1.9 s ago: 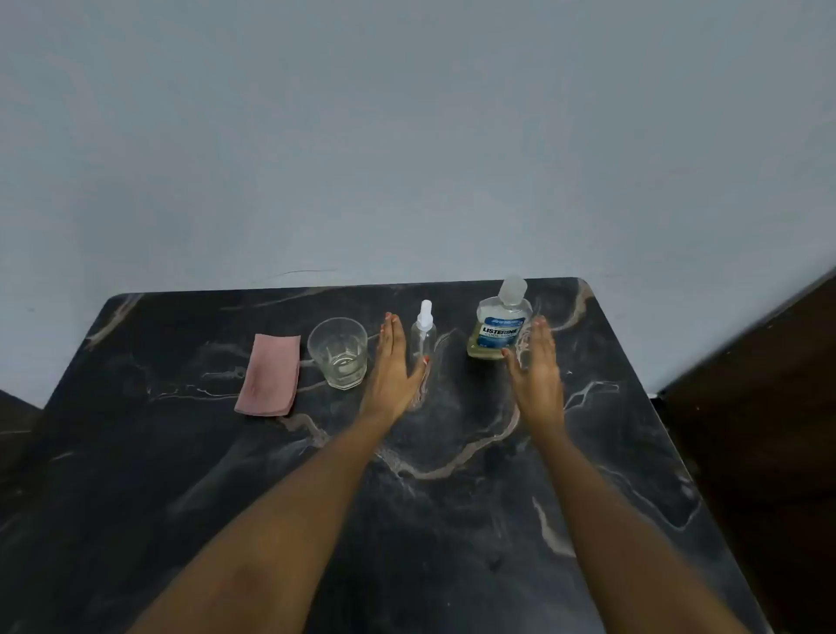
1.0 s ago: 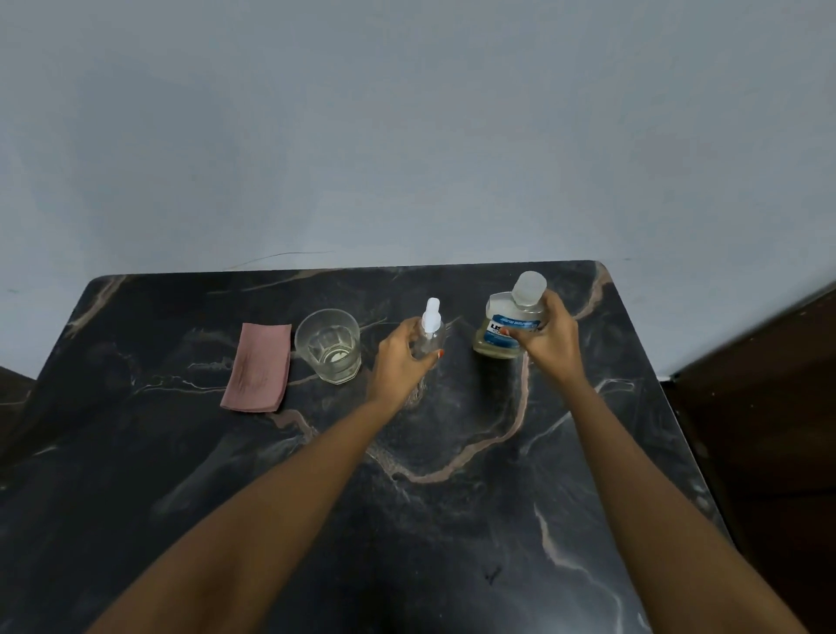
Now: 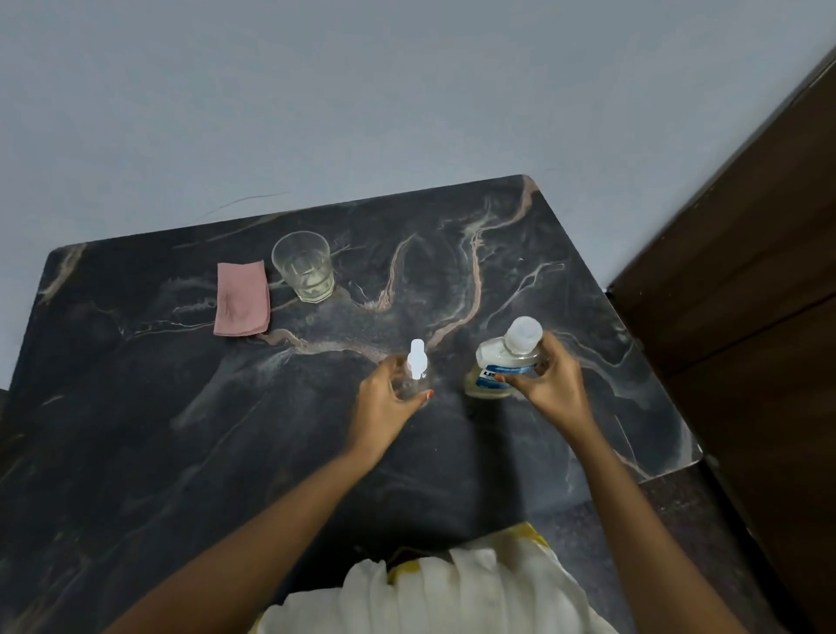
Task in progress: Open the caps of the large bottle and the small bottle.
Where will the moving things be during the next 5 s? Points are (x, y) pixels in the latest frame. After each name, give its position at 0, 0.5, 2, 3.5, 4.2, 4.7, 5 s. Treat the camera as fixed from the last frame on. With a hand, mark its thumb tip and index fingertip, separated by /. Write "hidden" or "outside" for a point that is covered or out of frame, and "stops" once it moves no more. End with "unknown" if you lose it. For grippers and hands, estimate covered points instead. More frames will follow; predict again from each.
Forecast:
translucent bottle cap: (524, 335) (514, 346) (514, 346) (516, 350) (532, 350) (567, 375) (563, 390)
small clear bottle: (414, 383) (416, 397) stops
white pump nozzle: (417, 358) (420, 377) stops
left hand: (432, 394)/(413, 360) (435, 408)/(419, 371) (510, 378)/(488, 335) (508, 380)/(494, 348) stops
right hand: (502, 377)/(516, 334) (492, 386)/(507, 343) (493, 354)/(504, 328) (514, 357)/(489, 330) (536, 354)/(509, 340) (556, 377)/(565, 365) (554, 399)/(567, 380)

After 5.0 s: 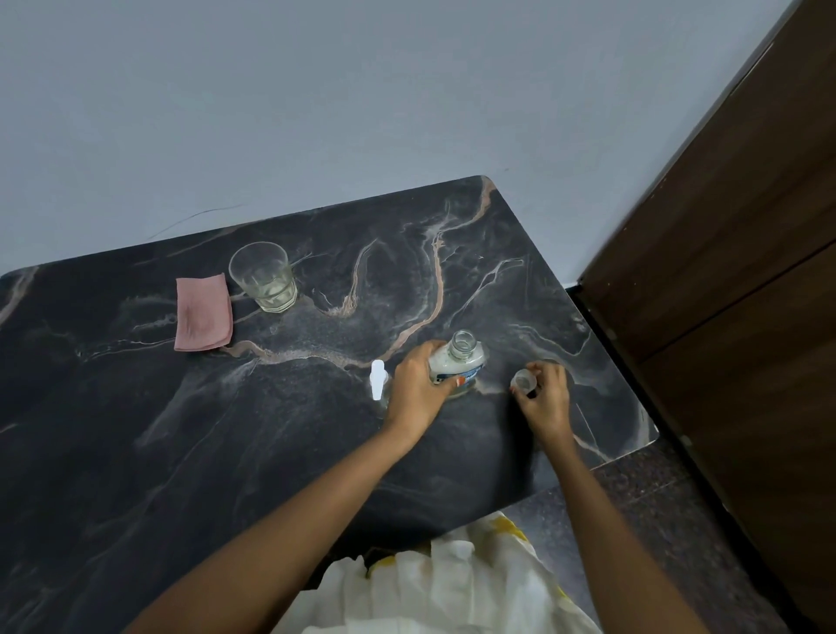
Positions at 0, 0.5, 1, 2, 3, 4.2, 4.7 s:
white pump nozzle: (378, 379) (378, 379) (378, 379) (381, 376) (366, 372) (362, 379) (355, 375)
left hand: (463, 378)/(447, 345) (450, 369)/(434, 315) (352, 400)/(351, 347) (385, 398)/(381, 363) (378, 388)/(379, 365) stops
right hand: (516, 391)/(528, 372) (510, 359)/(521, 331) (405, 392)/(400, 362) (375, 390)/(379, 356) (374, 384)/(381, 360) (371, 390)/(389, 356) (375, 390)/(380, 363)

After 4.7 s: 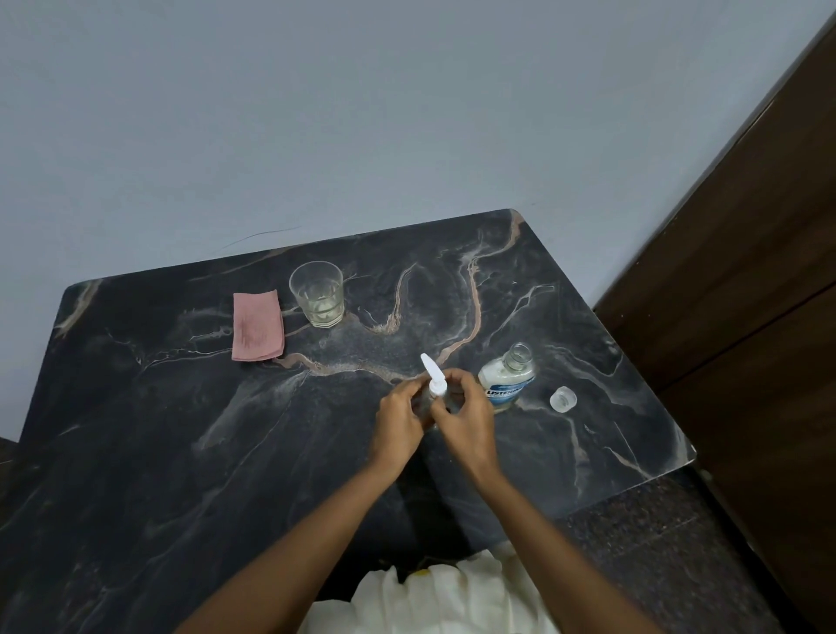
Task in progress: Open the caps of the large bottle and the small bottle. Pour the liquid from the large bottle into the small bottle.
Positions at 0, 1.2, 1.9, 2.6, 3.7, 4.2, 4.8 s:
large Listerine bottle: (506, 376) (506, 376) (506, 376) (506, 376) (506, 365) (544, 310) (555, 295)
small clear bottle: (427, 404) (434, 402) (435, 401) (434, 401) (443, 390) (467, 352) (476, 349)
white pump nozzle: (435, 376) (616, 367) (593, 425) stops
left hand: (431, 405)/(431, 374) (445, 414)/(430, 375) (445, 415)/(430, 376) (445, 413)/(431, 376) (455, 405)/(447, 369) (488, 361)/(469, 315) (498, 359)/(482, 307)
right hand: (433, 399)/(437, 374) (616, 356)/(628, 358) (587, 419)/(590, 431) (524, 392)/(541, 358) (491, 386)/(509, 350) (521, 326)/(533, 284) (540, 305)/(544, 270)

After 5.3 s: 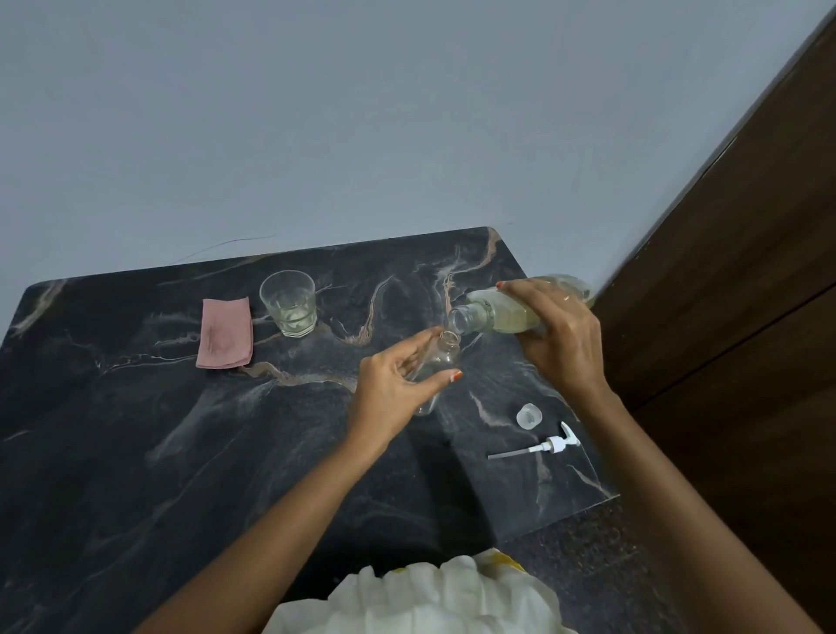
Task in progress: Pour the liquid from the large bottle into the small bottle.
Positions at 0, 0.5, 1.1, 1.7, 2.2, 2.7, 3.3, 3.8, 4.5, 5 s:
large Listerine bottle: (517, 307) (520, 302) (522, 298) (528, 292) (530, 291) (532, 289) (534, 286) (535, 284) (536, 284) (531, 290)
right hand: (506, 319)/(506, 284) (506, 311)/(506, 282) (515, 305)/(508, 277) (524, 299)/(513, 272) (527, 299)/(515, 270) (530, 296)/(516, 269) (534, 297)/(519, 265) (533, 292)/(517, 264) (535, 292)/(521, 263) (534, 302)/(516, 270)

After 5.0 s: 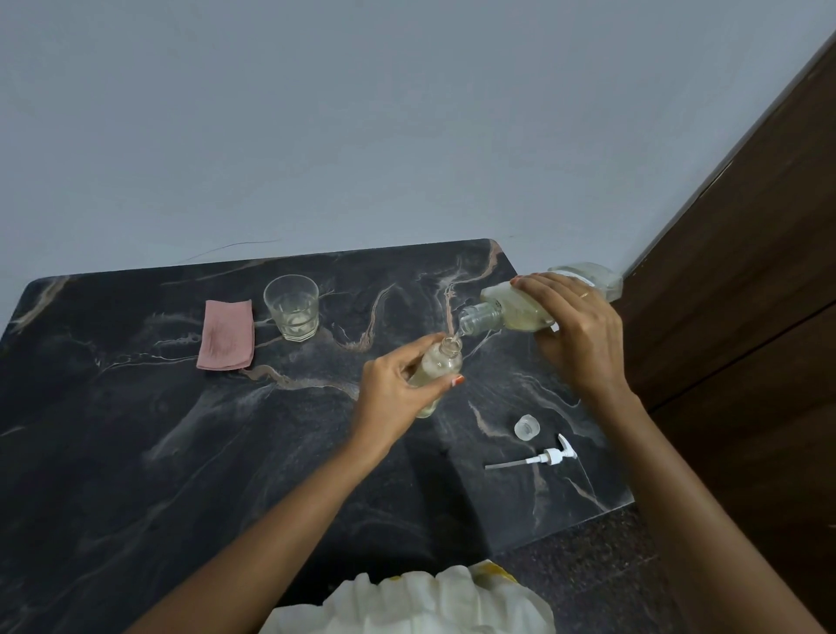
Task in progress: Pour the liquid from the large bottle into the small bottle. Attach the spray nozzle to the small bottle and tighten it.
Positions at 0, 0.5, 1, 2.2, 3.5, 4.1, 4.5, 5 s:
large Listerine bottle: (536, 302) (527, 316) (513, 333) (493, 378) (490, 386) stops
small clear bottle: (435, 371) (437, 373) (436, 380) (419, 427) stops
white pump nozzle: (546, 457) (546, 457) (546, 457) (546, 457) (548, 452) (554, 423) (502, 364) (436, 392)
left hand: (460, 381)/(451, 335) (462, 384)/(452, 336) (459, 391)/(448, 346) (431, 445)/(424, 412) (434, 445)/(422, 414) stops
right hand: (537, 314)/(521, 282) (523, 324)/(512, 296) (498, 350)/(506, 311) (481, 410)/(490, 371) (552, 448)/(549, 464) (554, 418)/(554, 422) (502, 357)/(510, 349) (433, 405)/(436, 384)

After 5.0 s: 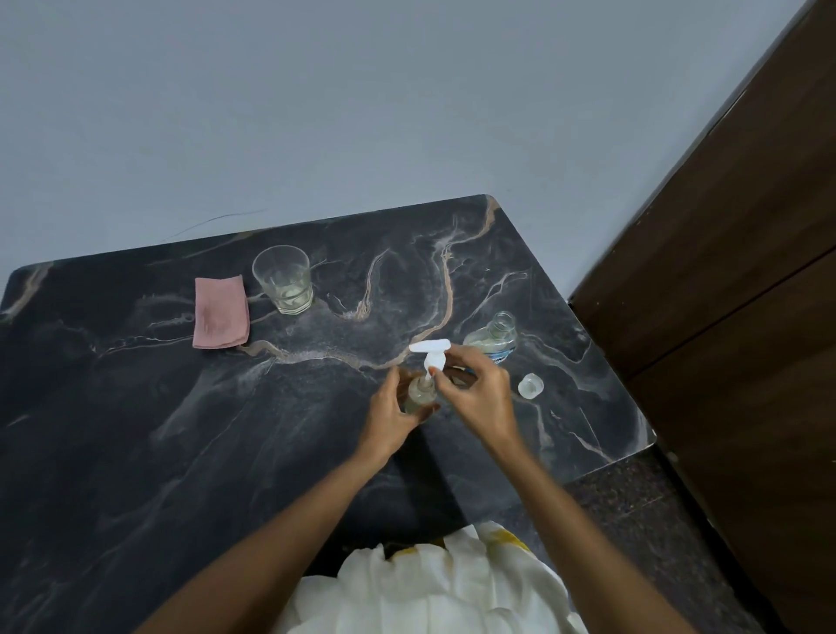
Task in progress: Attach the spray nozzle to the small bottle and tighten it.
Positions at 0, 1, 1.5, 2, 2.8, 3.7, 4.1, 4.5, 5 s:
white pump nozzle: (432, 357) (424, 369) (430, 374) (428, 380) (424, 376) (434, 374) (431, 380) stops
right hand: (433, 370)/(435, 348) (426, 391)/(422, 369) (417, 398)/(422, 358) (412, 394)/(429, 369) (411, 397)/(415, 359) (423, 394)/(419, 370) (420, 397)/(414, 368) (425, 391)/(419, 376) (428, 391)/(422, 365)

